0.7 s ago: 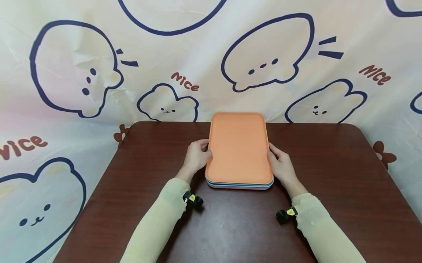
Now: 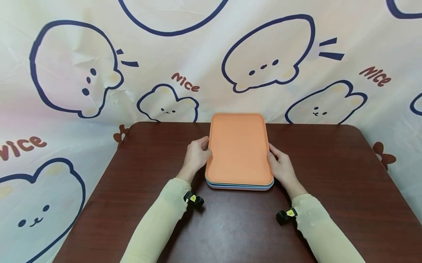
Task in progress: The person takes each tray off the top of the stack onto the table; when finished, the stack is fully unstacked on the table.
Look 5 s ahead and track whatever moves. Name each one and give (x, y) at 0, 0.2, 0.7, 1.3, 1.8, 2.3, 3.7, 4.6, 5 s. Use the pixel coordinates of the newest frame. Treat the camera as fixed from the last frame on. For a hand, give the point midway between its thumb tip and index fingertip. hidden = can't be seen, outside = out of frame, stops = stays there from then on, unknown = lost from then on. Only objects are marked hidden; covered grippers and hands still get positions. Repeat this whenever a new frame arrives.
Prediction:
orange tray: (239, 148) (239, 148) (239, 148) (230, 148) (220, 148) (213, 147) (170, 143) (156, 147) (154, 149)
left hand: (206, 143) (206, 146) (206, 146) (198, 145) (190, 145) (181, 145) (137, 144) (125, 147) (125, 150)

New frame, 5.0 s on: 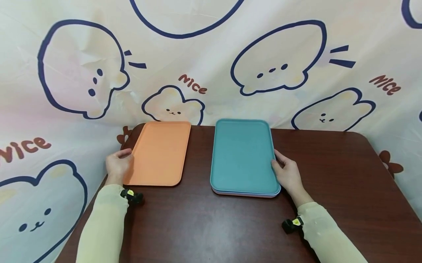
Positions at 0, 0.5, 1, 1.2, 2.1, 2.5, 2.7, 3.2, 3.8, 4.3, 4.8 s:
teal tray: (245, 155) (245, 155) (245, 155) (245, 155) (245, 155) (245, 155) (245, 155) (242, 155) (227, 152) (215, 151) (210, 151)
left hand: (128, 152) (126, 151) (141, 145) (155, 146) (192, 149) (206, 152) (210, 153) (209, 153) (194, 150) (183, 148) (179, 148)
right hand: (270, 154) (270, 154) (270, 153) (270, 154) (273, 156) (272, 156) (272, 156) (268, 155) (252, 152) (240, 151) (235, 151)

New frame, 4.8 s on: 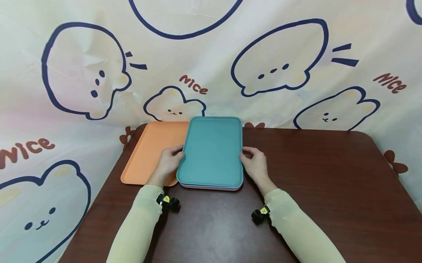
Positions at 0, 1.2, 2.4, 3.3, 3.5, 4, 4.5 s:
teal tray: (212, 151) (216, 150) (246, 149) (275, 151) (279, 152) (279, 155) (275, 157)
right hand: (236, 151) (242, 148) (271, 145) (301, 146) (304, 148) (304, 151) (299, 154)

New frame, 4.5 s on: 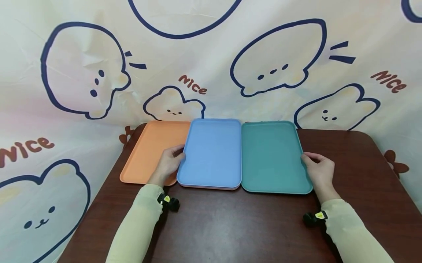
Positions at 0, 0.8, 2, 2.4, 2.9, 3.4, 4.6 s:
blue tray: (211, 153) (211, 153) (211, 153) (211, 153) (211, 153) (210, 153) (223, 151)
right hand: (299, 153) (298, 157) (264, 146) (250, 147) (238, 147) (234, 150) (248, 146)

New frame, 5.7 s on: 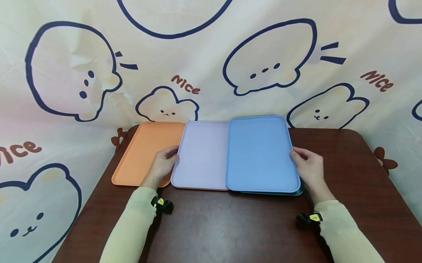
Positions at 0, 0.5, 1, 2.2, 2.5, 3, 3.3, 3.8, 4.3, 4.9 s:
blue tray: (261, 153) (284, 154) (300, 156) (333, 159) (334, 159) (330, 161) stops
right hand: (287, 149) (312, 153) (328, 155) (367, 157) (367, 159) (361, 161) (363, 162) (341, 150) (305, 146) (268, 146)

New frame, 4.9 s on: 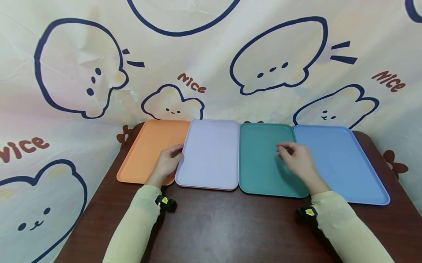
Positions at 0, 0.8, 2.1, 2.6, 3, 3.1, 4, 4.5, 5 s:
lavender tray: (209, 153) (209, 153) (211, 153) (221, 152) (234, 154) (235, 155) (245, 189) (250, 202) (248, 217)
right hand: (274, 146) (243, 148) (235, 149) (245, 148) (255, 145) (256, 145) (259, 159) (253, 167) (246, 179)

